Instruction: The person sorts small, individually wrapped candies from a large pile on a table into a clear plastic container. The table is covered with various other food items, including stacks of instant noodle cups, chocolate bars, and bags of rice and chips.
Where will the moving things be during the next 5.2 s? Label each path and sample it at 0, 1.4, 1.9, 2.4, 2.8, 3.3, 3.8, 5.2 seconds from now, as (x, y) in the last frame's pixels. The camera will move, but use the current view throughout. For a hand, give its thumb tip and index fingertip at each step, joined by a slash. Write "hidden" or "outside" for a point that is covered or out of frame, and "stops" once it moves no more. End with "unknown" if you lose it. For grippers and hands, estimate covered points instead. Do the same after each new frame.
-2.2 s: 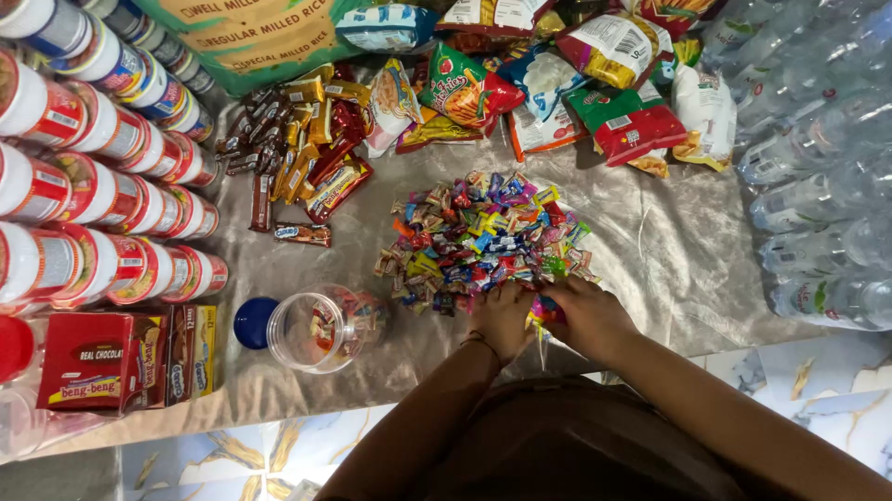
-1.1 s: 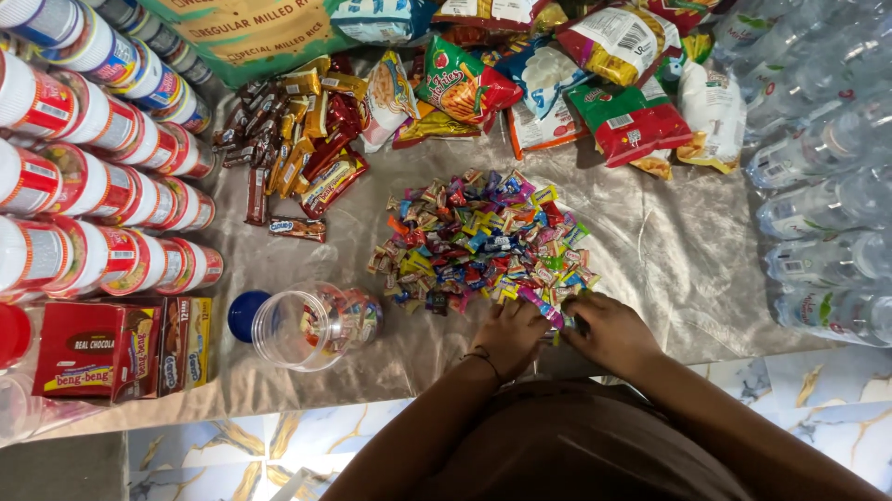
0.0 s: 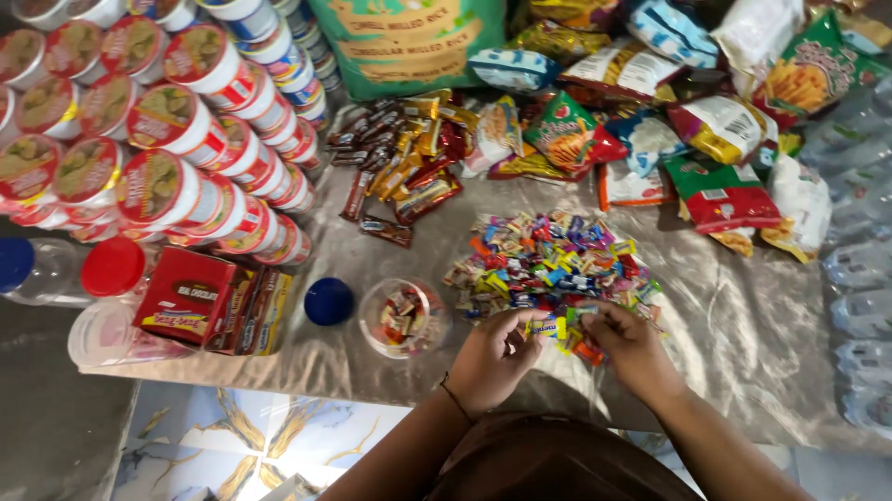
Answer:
yellow and blue wrapped candy: (546, 328) (376, 297) (378, 299) (372, 310) (384, 297) (388, 292) (387, 272) (391, 273)
green wrapped candy: (587, 315) (425, 297) (428, 300) (427, 299) (430, 295) (433, 295) (430, 294) hidden
left hand: (543, 341)/(543, 317) (380, 309)/(373, 291) (382, 312)/(381, 291) (385, 316)/(376, 300) (391, 310)/(392, 292) (392, 306)/(388, 287) (377, 283)/(385, 262) (376, 288)/(376, 271)
right hand: (588, 319)/(576, 307) (431, 306)/(436, 308) (442, 307)/(439, 311) (444, 308)/(440, 311) (442, 308)/(439, 311) (442, 304)/(438, 310) (443, 304)/(438, 307) (444, 307)/(435, 300)

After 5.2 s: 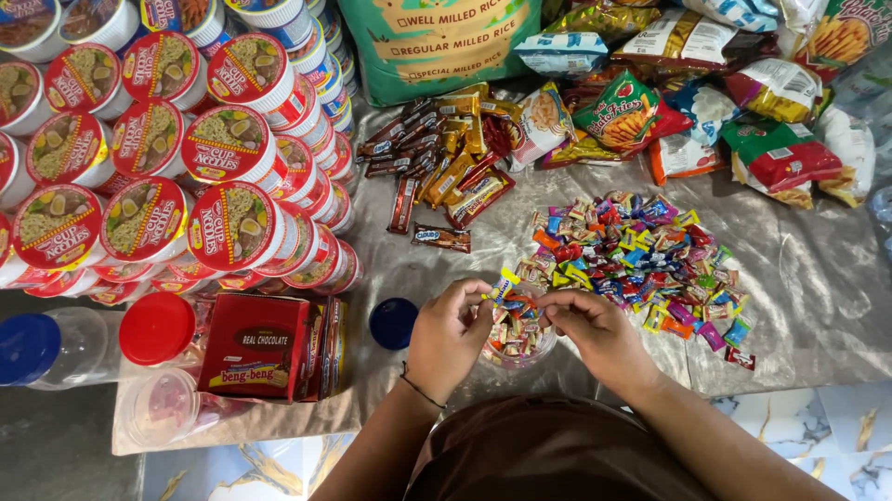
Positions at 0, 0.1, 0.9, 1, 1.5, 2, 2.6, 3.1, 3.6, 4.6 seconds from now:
pink wrapped candy: hidden hidden hidden hidden hidden hidden hidden hidden (712, 334) (683, 320)
dark red and white wrapped candy: (740, 359) (740, 359) (740, 359) (740, 359) (740, 359) (740, 359) (740, 359) (735, 351) (731, 343) (705, 326)
left hand: (490, 305)/(485, 287) (491, 305)/(488, 288) (495, 306)/(497, 291) (494, 307)/(499, 289) (493, 309)/(503, 295) (489, 315)/(506, 302) (500, 316)/(511, 300) (654, 316)/(676, 294) (698, 341)/(712, 333) (694, 330)/(669, 324)
right hand: (552, 314)/(537, 308) (553, 314)/(537, 307) (552, 315)/(536, 307) (552, 314)/(538, 306) (553, 315)/(537, 307) (553, 314)/(537, 307) (561, 314)/(547, 309) (670, 289)/(652, 280) (718, 359)/(715, 339) (699, 330)/(695, 332)

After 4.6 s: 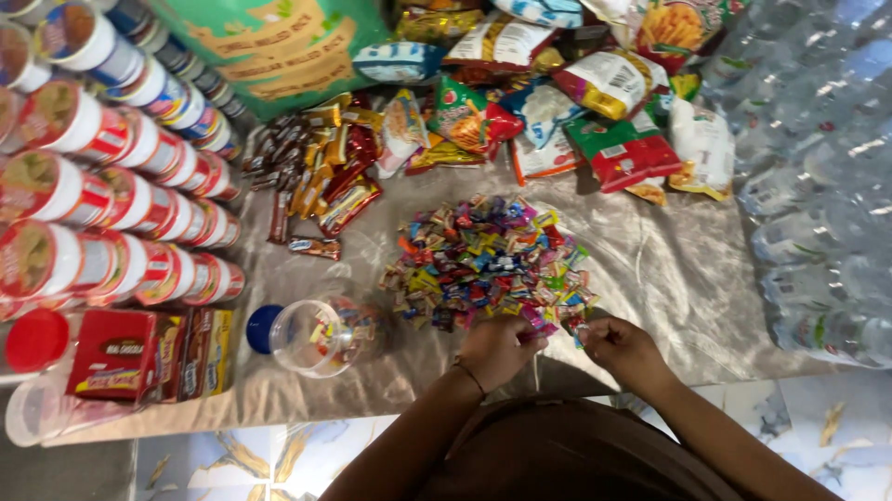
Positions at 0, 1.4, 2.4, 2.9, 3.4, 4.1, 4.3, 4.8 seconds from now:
pink wrapped candy: (541, 331) (323, 339) (315, 337) (316, 334) (321, 330) (325, 334) (332, 338) (331, 340)
dark red and white wrapped candy: (581, 334) (354, 336) (333, 340) (332, 344) (323, 347) hidden hidden hidden
left hand: (547, 343)/(531, 335) (305, 358)/(312, 344) (292, 357)/(297, 342) (298, 356)/(298, 334) (300, 351)/(298, 331) (302, 352)/(303, 335) (308, 357)/(309, 340) (308, 360)/(309, 341)
right hand: (583, 336)/(584, 338) (376, 335)/(388, 350) (362, 348)/(370, 354) (362, 358)/(367, 356) stops

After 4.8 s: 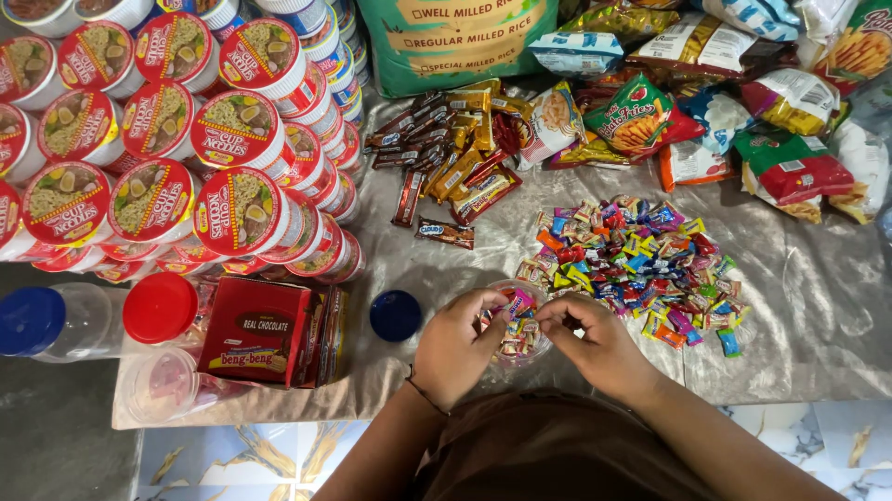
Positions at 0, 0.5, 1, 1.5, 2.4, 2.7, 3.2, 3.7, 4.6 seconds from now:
left hand: (508, 318)/(501, 300) (503, 315)/(504, 293) (501, 315)/(504, 293) (500, 314)/(507, 297) (501, 315)/(510, 298) (512, 315)/(514, 295) (574, 295)/(576, 281) (716, 208)/(731, 200) (686, 211)/(682, 204)
right hand: (546, 329)/(540, 322) (547, 324)/(540, 315) (545, 324)/(540, 316) (545, 324)/(539, 316) (548, 323)/(541, 316) (552, 325)/(544, 320) (608, 311)/(591, 301) (722, 253)/(714, 241) (695, 217)/(699, 209)

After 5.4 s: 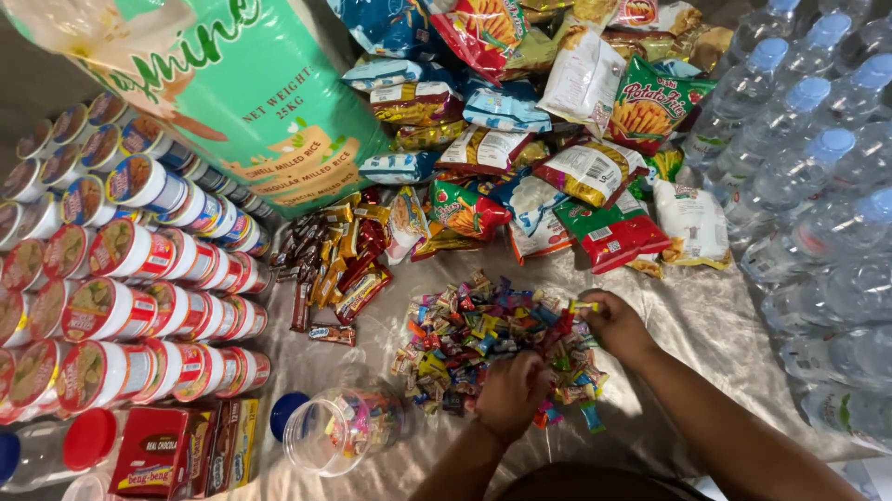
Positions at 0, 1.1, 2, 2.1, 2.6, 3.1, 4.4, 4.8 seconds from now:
magenta wrapped candy: (541, 372) (407, 438) (243, 469) (247, 468) (256, 466) (259, 467) (271, 464) (273, 463)
yellow wrapped candy: (581, 308) (444, 366) (307, 439) (310, 438) (311, 445) (297, 451) stops
left hand: (545, 374)/(539, 364) (419, 445)/(418, 436) (251, 476)/(256, 466) (257, 477)/(258, 469) (268, 473)/(262, 460) (268, 473)/(264, 458) (278, 473)/(272, 460) (280, 473)/(276, 461)
right hand: (582, 314)/(582, 303) (472, 368)/(472, 351) (349, 432)/(353, 420) (350, 435)/(354, 425) (347, 443)/(355, 432) (335, 449)/(343, 437) stops

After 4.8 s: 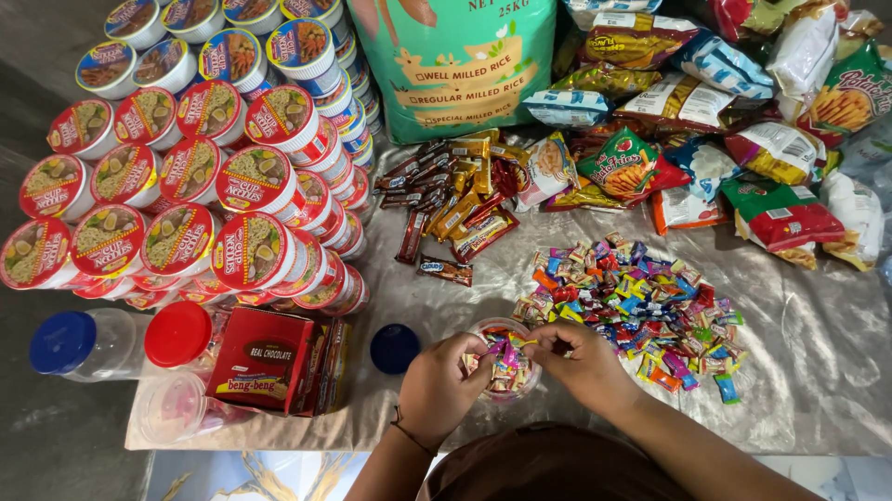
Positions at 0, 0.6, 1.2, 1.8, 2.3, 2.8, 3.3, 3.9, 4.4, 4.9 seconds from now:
left hand: (494, 362)/(484, 351) (494, 360)/(486, 350) (493, 362)/(486, 350) (492, 356)/(485, 350) (493, 358)/(492, 349) (489, 357)/(482, 347) (510, 356)/(507, 346) (659, 310)/(664, 300) (686, 311)/(690, 305) (689, 304)/(685, 292)
right hand: (529, 352)/(528, 344) (542, 351)/(531, 340) (543, 350)/(532, 341) (535, 349)/(529, 341) (518, 358)/(513, 341) (522, 356)/(517, 343) (549, 354)/(542, 339) (695, 290)/(681, 285) (719, 312)/(709, 302) (716, 306)/(711, 292)

